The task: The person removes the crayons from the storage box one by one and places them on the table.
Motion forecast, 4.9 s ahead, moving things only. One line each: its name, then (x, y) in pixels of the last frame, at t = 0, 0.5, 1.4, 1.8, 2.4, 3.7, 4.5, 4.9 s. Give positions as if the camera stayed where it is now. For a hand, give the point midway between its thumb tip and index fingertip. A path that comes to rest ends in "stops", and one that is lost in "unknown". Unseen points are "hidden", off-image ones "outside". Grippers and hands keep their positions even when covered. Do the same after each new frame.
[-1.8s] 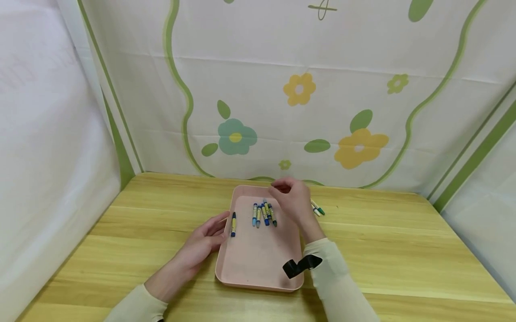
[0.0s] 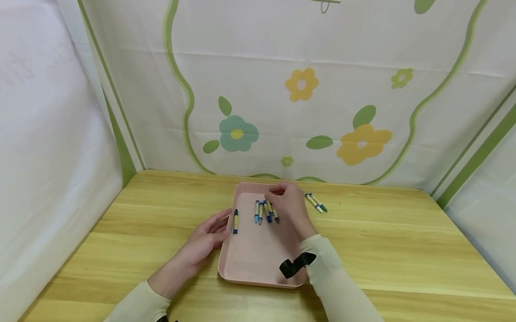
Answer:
dark green crayon: (275, 212) (275, 212) (272, 210) (272, 210) (269, 208) (272, 198) (284, 193) (294, 191)
right hand: (266, 193) (269, 202) (268, 209) (270, 212) (267, 210) (273, 199) (286, 195) (295, 192)

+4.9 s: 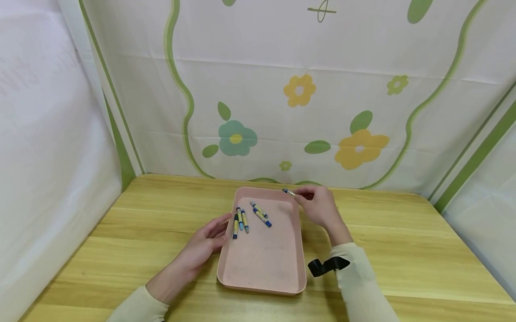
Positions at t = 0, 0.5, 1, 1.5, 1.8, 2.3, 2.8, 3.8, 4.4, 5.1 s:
dark green crayon: (293, 194) (298, 194) (307, 192) (318, 193) (320, 194) (321, 200) (321, 206) stops
right hand: (294, 195) (300, 195) (310, 193) (320, 194) (323, 196) (323, 202) (323, 206) (323, 206) (325, 203) (323, 189)

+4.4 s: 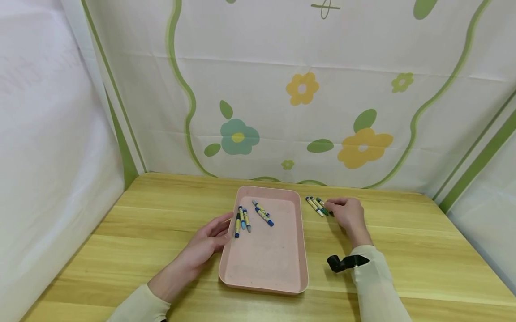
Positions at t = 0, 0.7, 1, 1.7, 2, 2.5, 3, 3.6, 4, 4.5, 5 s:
right hand: (327, 203) (325, 189) (321, 184) (307, 183) (303, 182) (293, 181) (270, 180) (258, 188) (258, 191) (259, 198) (259, 205)

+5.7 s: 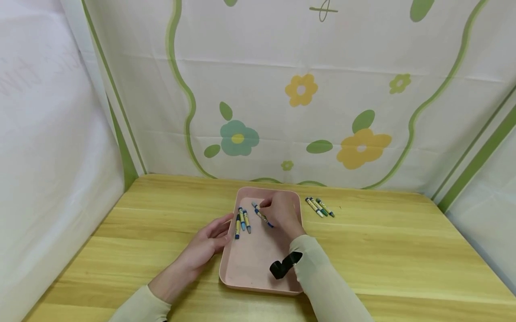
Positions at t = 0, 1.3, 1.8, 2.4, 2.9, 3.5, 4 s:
gray-blue crayon: (259, 209) (258, 200) (258, 195) (275, 190) (296, 187) (311, 186) (318, 187)
right hand: (260, 210) (257, 200) (258, 196) (277, 192) (297, 188) (313, 187) (321, 188)

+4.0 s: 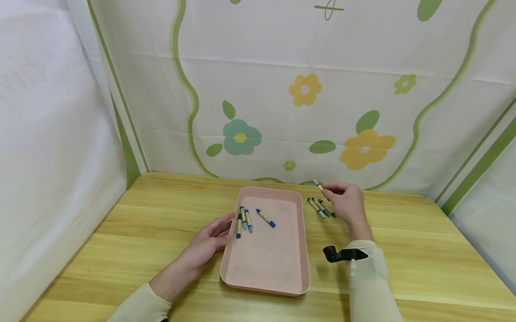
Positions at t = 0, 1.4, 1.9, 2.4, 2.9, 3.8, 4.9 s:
gray-blue crayon: (321, 188) (330, 204) stops
right hand: (323, 189) (332, 205) (332, 206) (332, 204) (330, 196) (311, 186) (281, 186)

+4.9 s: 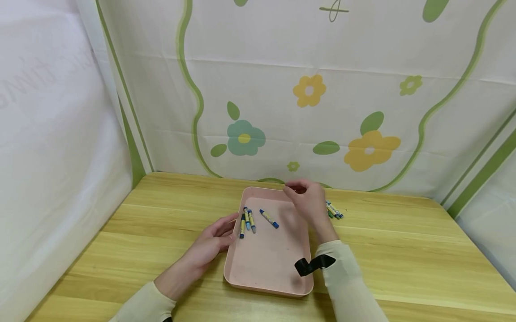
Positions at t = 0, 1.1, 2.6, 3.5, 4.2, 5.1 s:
right hand: (284, 187) (262, 190) (264, 207) (263, 219) (262, 218) (262, 210)

